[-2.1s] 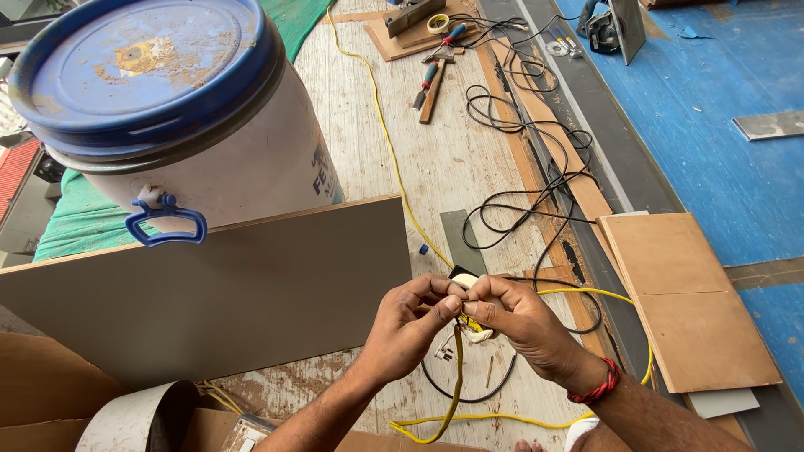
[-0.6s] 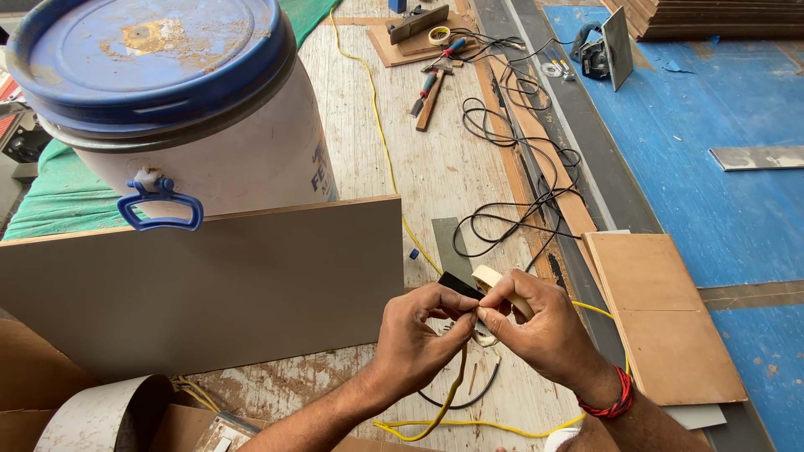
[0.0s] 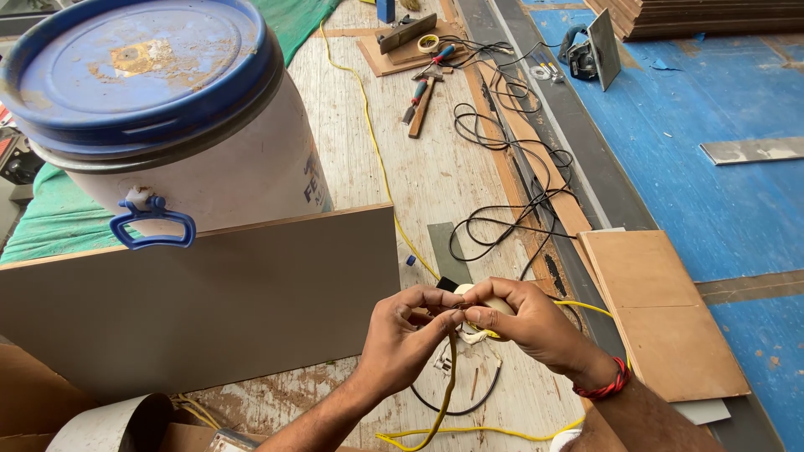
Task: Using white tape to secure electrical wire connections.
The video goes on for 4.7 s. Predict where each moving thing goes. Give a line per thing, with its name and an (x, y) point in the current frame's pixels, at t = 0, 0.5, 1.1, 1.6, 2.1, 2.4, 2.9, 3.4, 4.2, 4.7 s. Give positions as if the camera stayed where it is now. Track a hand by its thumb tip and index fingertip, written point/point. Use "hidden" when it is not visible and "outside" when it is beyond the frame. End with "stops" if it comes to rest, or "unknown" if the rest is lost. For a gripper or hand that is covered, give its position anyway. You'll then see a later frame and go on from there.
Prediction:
white masking tape roll: (487, 303) (483, 296) (485, 290) (481, 296) (486, 291) (490, 288) (490, 289) (493, 283) (499, 272) (483, 295)
yellow electrical cable: (452, 374) (457, 372) (460, 375) (462, 376) (466, 375) (468, 374) (468, 371) (472, 371) (467, 379) (463, 392)
left hand: (457, 314)/(459, 305) (464, 315)/(461, 303) (463, 308)/(456, 301) (462, 307)/(459, 303) (469, 309)/(463, 302) (478, 317)/(464, 308) (463, 309)/(459, 304) (468, 317)/(464, 309) (471, 327)/(468, 322) (477, 338)/(465, 334)
right hand: (474, 313)/(464, 309) (471, 314)/(465, 317) (473, 313)/(472, 313) (471, 315)/(464, 314) (475, 309)/(474, 312) (477, 308)/(479, 315) (475, 310)/(480, 318) (481, 308)/(481, 313) (482, 316)/(482, 303) (482, 314)/(488, 316)

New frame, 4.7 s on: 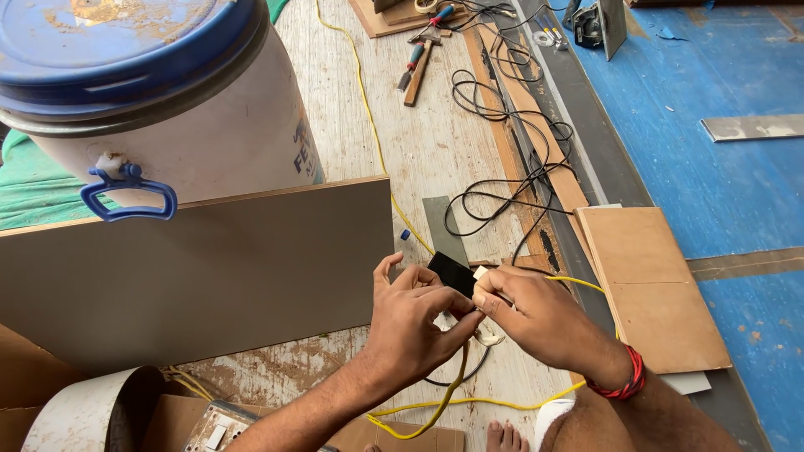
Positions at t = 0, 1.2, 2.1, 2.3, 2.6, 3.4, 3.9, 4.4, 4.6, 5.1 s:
white masking tape roll: (482, 276) (499, 264) (490, 266) (487, 266) (485, 276) (467, 293) (481, 304) (478, 295) (481, 298) (488, 303)
yellow electrical cable: (460, 374) (471, 371) (459, 374) (457, 373) (456, 374) (442, 384) (455, 387) (455, 377) (453, 373) (450, 378)
left hand: (476, 320)/(463, 316) (476, 321)/(469, 315) (457, 307)/(463, 315) (455, 306)/(461, 315) (464, 316)/(462, 325) (469, 330)/(469, 335) (472, 334)/(471, 338) (459, 311)/(466, 321) stops
right hand: (481, 295)/(487, 297) (487, 311)/(491, 305) (489, 301)/(477, 295) (487, 311)/(479, 297) (490, 321)/(484, 307) (476, 338)/(482, 335) (488, 335)/(480, 332) (483, 317)/(467, 310) (477, 323)/(468, 314) (470, 331)/(463, 315)

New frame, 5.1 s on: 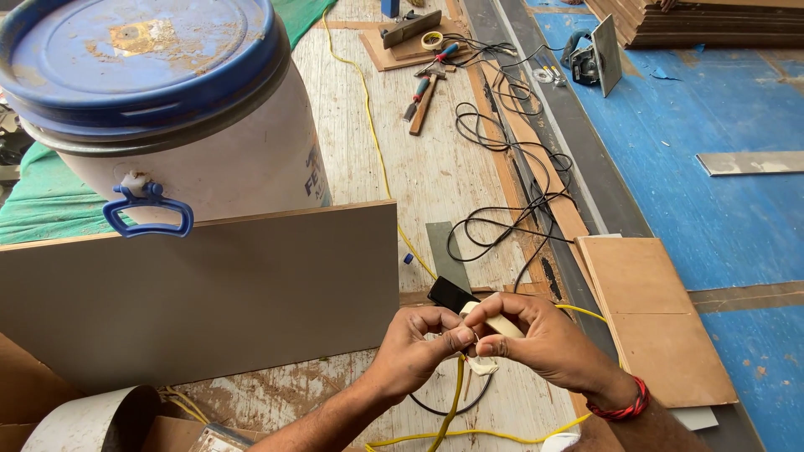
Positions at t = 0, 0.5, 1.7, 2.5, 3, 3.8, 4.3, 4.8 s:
white masking tape roll: (494, 321) (489, 316) (474, 307) (473, 308) (466, 304) (483, 296) (470, 305) (501, 312)
yellow electrical cable: (457, 394) (465, 392) (466, 391) (460, 389) (465, 389) (454, 376) (433, 343) (413, 325)
left hand: (468, 332)/(471, 337) (468, 330)/(470, 340) (467, 334)/(475, 335) (468, 333)/(475, 342) (466, 333)/(474, 331) (442, 303)/(459, 310) (419, 291)/(440, 296) (407, 302)/(420, 312)
right hand: (477, 347)/(470, 332) (475, 341)/(469, 332) (491, 326)/(485, 326) (490, 326)/(473, 326) (488, 322)/(473, 325) (488, 331)/(470, 312) (453, 343)/(459, 333) (509, 331)/(482, 310)

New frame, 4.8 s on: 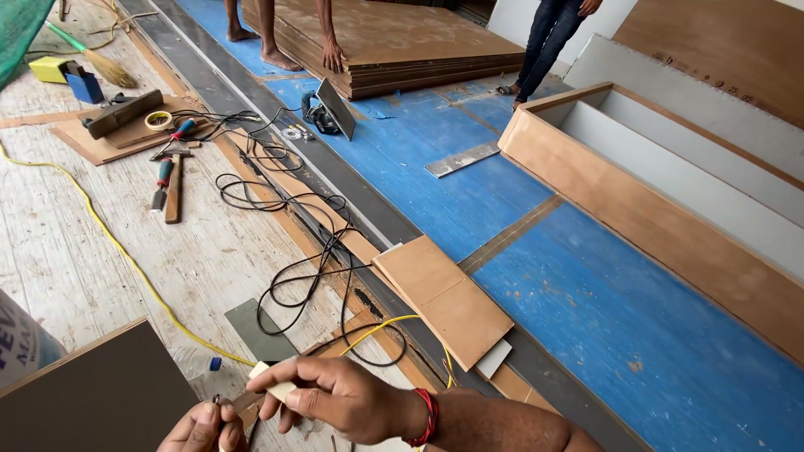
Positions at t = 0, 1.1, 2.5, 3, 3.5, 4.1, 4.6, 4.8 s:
white masking tape roll: (274, 382) (253, 389) (260, 393) (262, 377) (265, 384) (282, 387) (275, 387) (265, 395)
yellow electrical cable: (221, 433) outside outside outside outside outside outside outside
left hand: (204, 411)/(225, 413) (235, 412)/(233, 389) (243, 408)/(243, 406) (246, 418)/(238, 372) (271, 430)/(239, 364) (267, 426)/(253, 379) (253, 408)/(274, 416) (265, 411)/(282, 422)
right hand: (285, 398)/(255, 391) (270, 424)/(244, 344) (265, 421)/(239, 350) (276, 390)/(268, 383) (258, 416)/(242, 402) (273, 396)/(275, 383) (270, 403)/(268, 385) (274, 405)/(260, 393)

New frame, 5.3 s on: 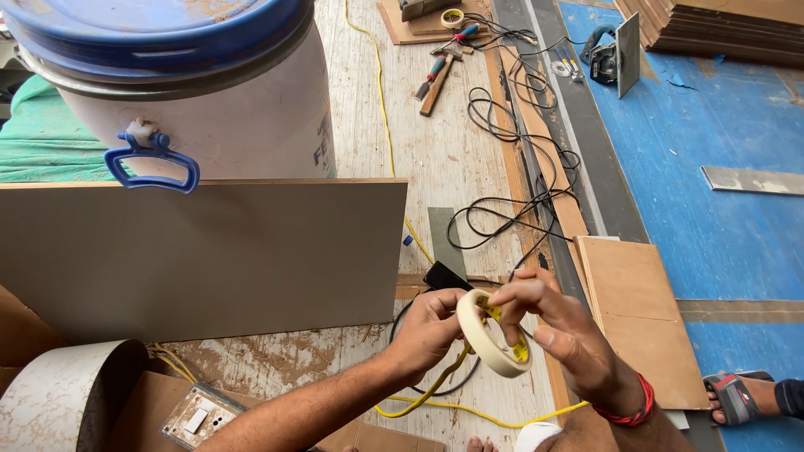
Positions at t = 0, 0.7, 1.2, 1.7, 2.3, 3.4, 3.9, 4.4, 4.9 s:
white masking tape roll: (494, 333) (491, 303) (472, 293) (503, 297) (471, 285) (477, 291) (474, 287) (527, 296) (472, 288)
yellow electrical cable: (448, 370) (445, 364) (465, 384) (450, 366) (457, 373) (450, 369) (458, 371) (449, 369) (460, 375)
left hand: (478, 309)/(485, 318) (461, 293)/(463, 303) (490, 330)/(490, 340) (467, 303)/(474, 314) (482, 323)/(490, 327) (471, 313)/(472, 328) (475, 316)/(479, 319) (470, 306)/(471, 308) (471, 312)/(476, 319)
right hand: (537, 327)/(501, 301) (503, 325)/(492, 313) (502, 320)/(482, 311) (508, 321)/(499, 311) (496, 322)/(485, 310) (488, 312)/(477, 302) (495, 312)/(473, 291) (571, 313)/(549, 265) (493, 315)/(468, 294)

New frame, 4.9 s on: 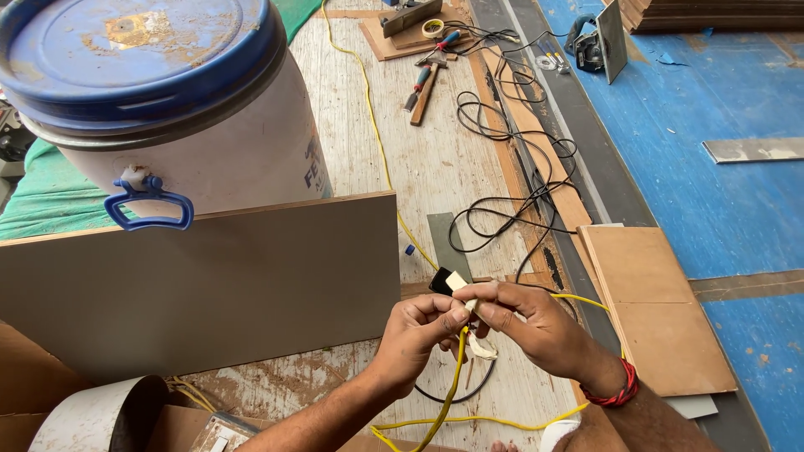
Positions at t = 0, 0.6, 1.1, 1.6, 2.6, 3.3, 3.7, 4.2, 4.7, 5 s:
white masking tape roll: (460, 288) (444, 284) (458, 301) (443, 308) (467, 355) (519, 352) (521, 332) (482, 317) (473, 335) (472, 325)
yellow electrical cable: (456, 375) (460, 372) (468, 376) (483, 366) (451, 417) (460, 374) (440, 367) (472, 386) (477, 412) (451, 393)
left hand: (461, 311)/(469, 318) (445, 295)/(459, 273) (482, 348)/(490, 319) (448, 305)/(455, 282) (458, 301)/(463, 304) (454, 298)/(458, 301) (443, 292)/(452, 296) (470, 343)/(465, 340) (503, 370)/(501, 373) (480, 338)/(485, 339)
right hand: (481, 312)/(457, 294) (481, 307)/(465, 304) (508, 277)/(490, 270) (505, 281)/(487, 281) (484, 303)/(466, 290) (542, 326)/(504, 318) (531, 332)/(507, 316) (486, 314)/(462, 296) (489, 334)/(463, 329) (501, 366)/(478, 332)

